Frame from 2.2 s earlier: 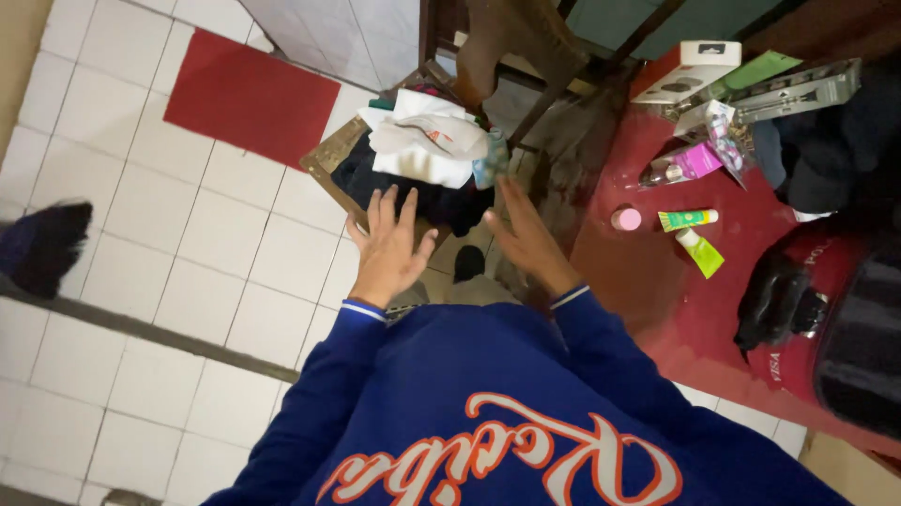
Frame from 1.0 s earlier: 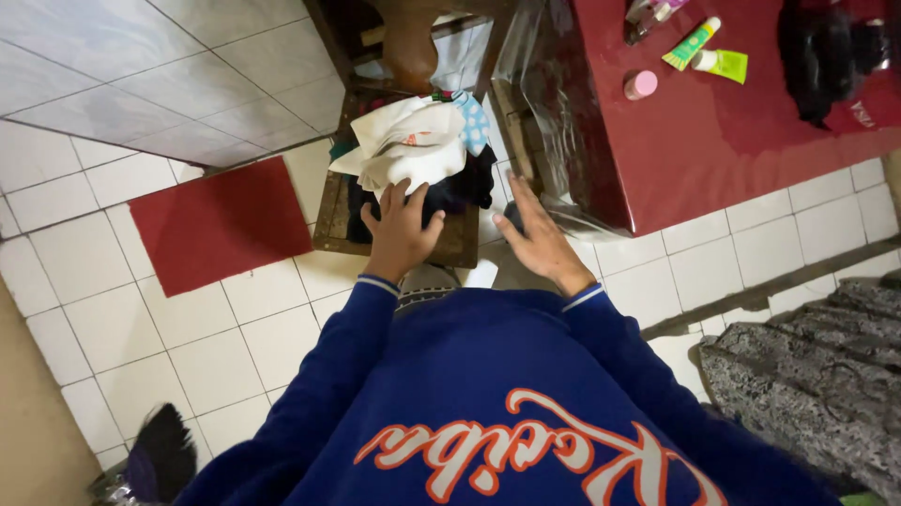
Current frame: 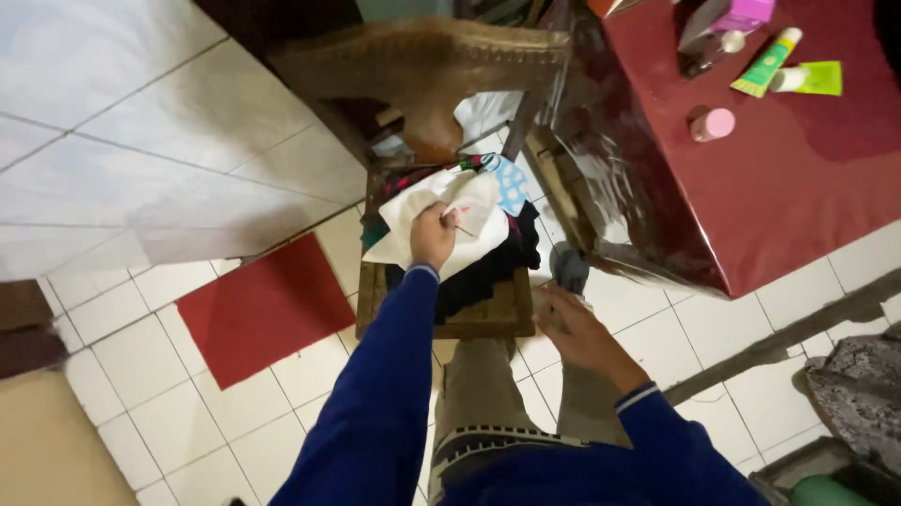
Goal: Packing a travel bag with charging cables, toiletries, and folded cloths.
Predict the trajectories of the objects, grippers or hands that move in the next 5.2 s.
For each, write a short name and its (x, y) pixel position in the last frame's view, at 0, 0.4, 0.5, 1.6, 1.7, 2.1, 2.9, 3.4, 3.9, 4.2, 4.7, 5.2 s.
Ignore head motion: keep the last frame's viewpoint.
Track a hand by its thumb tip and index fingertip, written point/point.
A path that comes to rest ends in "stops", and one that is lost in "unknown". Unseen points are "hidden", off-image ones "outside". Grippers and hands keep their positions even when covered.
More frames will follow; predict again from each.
small off-white cloth with red mark: (462, 208) (563, 272) (582, 287) (847, 435) (861, 463) (834, 493) outside outside outside outside outside outside
left hand: (450, 212)/(447, 208) (548, 260)/(553, 266) (563, 268)/(565, 274) (775, 357)/(790, 359) (780, 358)/(797, 371) (758, 351)/(779, 361) outside outside outside outside outside outside
right hand: (538, 320)/(538, 290) (565, 301)/(571, 276) (583, 311)/(592, 286) outside/(881, 450) outside outside outside outside outside outside outside outside

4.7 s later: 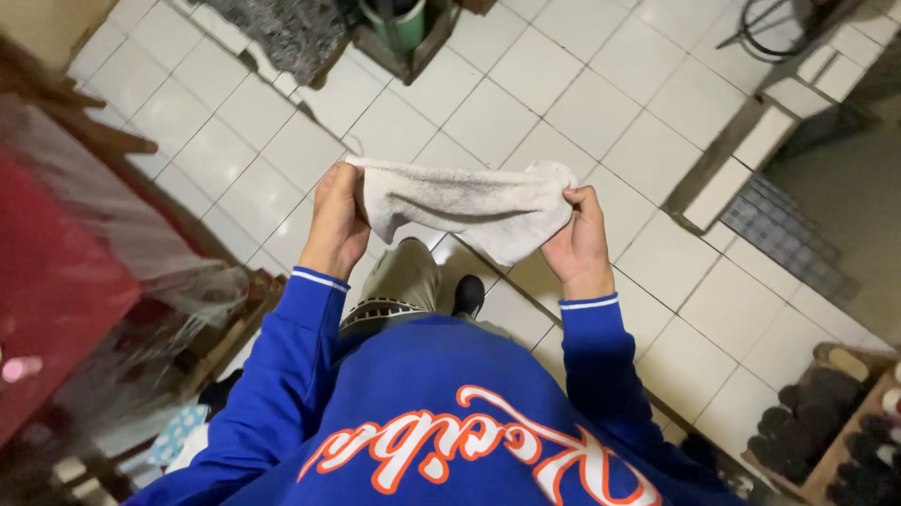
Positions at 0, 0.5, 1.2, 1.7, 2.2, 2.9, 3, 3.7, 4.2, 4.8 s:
small off-white cloth with red mark: (467, 204) (573, 169) (689, 32) (802, 106) (801, 105) (627, 44) (614, 25) outside (696, 3) outside
left hand: (357, 170)/(360, 174) (484, 107)/(486, 109) outside (804, 90)/(805, 90) (809, 101)/(805, 97) (632, 21)/(631, 20) outside/(617, 2) outside outside outside
right hand: (568, 189)/(542, 170) (646, 189)/(654, 181) (753, 65)/(750, 42) (818, 85)/(806, 85) (809, 113)/(812, 90) (640, 31)/(636, 27) (634, 12)/(630, 10) outside outside/(713, 14) outside

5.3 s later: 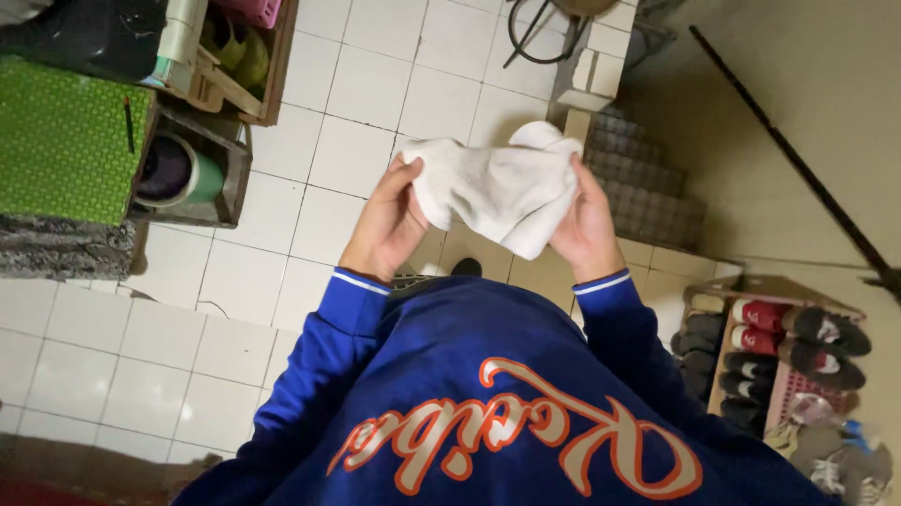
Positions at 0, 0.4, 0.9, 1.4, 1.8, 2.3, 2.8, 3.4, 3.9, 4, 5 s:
small off-white cloth with red mark: (496, 187) (451, 145) (390, 95) (391, 82) (436, 84) (539, 69) (603, 58) (577, 68) (530, 2) outside outside
left hand: (418, 160)/(435, 142) (337, 108)/(352, 98) (276, 37)/(290, 32) outside outside (446, 16)/(450, 17) (585, 75)/(588, 54) (562, 77)/(555, 78) (519, 5)/(513, 11) outside outside
right hand: (574, 155)/(535, 144) (567, 105)/(529, 99) (515, 79)/(486, 73) (510, 99)/(482, 75) (555, 123)/(528, 98) (652, 78)/(625, 56) (631, 28)/(618, 44) (579, 50)/(583, 47) (520, 11)/outside outside outside

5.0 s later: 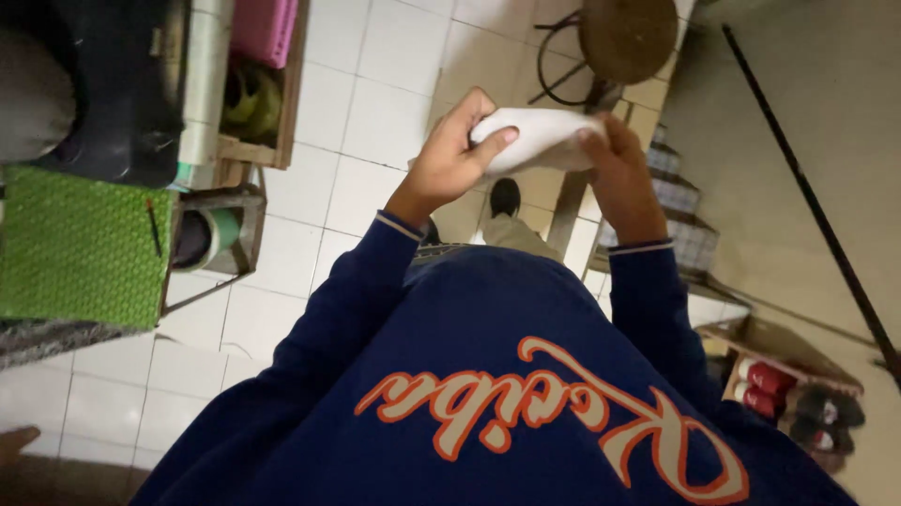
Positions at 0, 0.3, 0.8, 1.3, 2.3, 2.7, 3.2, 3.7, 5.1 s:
small off-white cloth with red mark: (536, 138) (544, 105) (511, 96) (551, 82) (556, 14) (514, 3) outside (267, 47) (350, 72)
left hand: (511, 131)/(490, 128) (516, 138)/(515, 134) (500, 74)/(506, 87) (537, 65)/(542, 81) (508, 8)/(517, 44) outside outside (238, 69)/(231, 48) (354, 65)/(334, 85)
right hand: (583, 134)/(578, 132) (586, 67)/(584, 73) (517, 77)/(525, 93) (554, 66)/(553, 62) outside outside outside (257, 1)/(235, 11) (330, 64)/(306, 74)

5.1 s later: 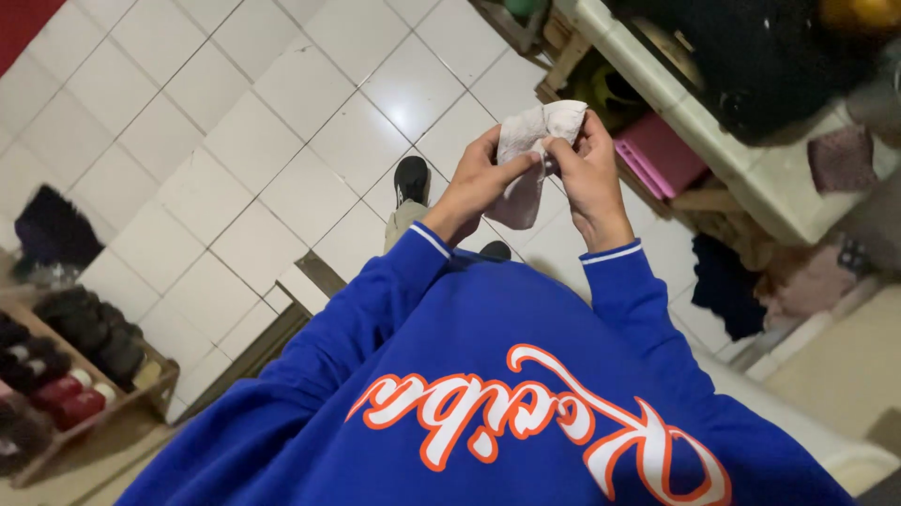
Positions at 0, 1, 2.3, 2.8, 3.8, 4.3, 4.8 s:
small off-white cloth with red mark: (532, 152) (349, 103) outside outside outside outside outside
left hand: (533, 156)/(533, 134) (319, 95)/(323, 82) outside outside outside outside outside
right hand: (547, 138)/(552, 113) (376, 77)/(375, 62) outside outside outside outside outside

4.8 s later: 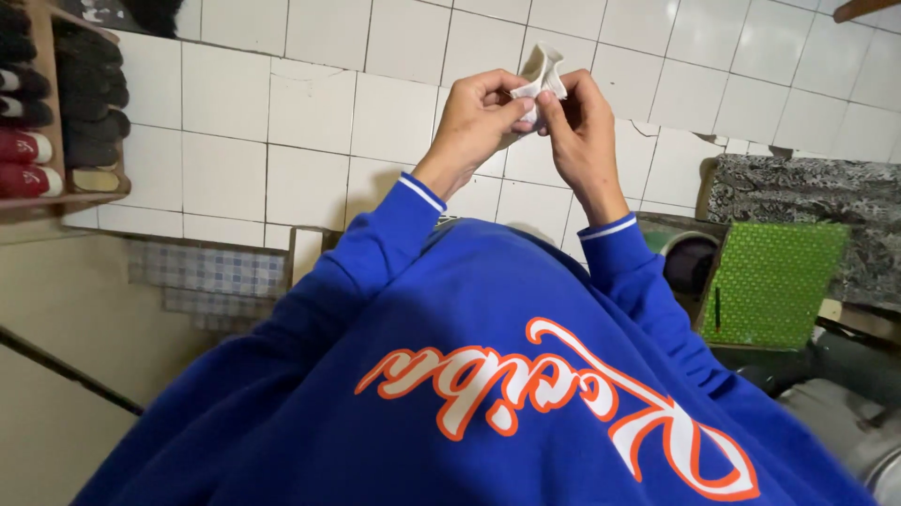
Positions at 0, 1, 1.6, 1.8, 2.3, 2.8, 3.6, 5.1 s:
small off-white cloth with red mark: (538, 84) (589, 2) outside outside outside outside outside outside
left hand: (529, 99)/(534, 91) outside outside outside outside outside outside outside
right hand: (543, 91)/(548, 99) outside (650, 2)/(650, 2) outside outside outside outside outside

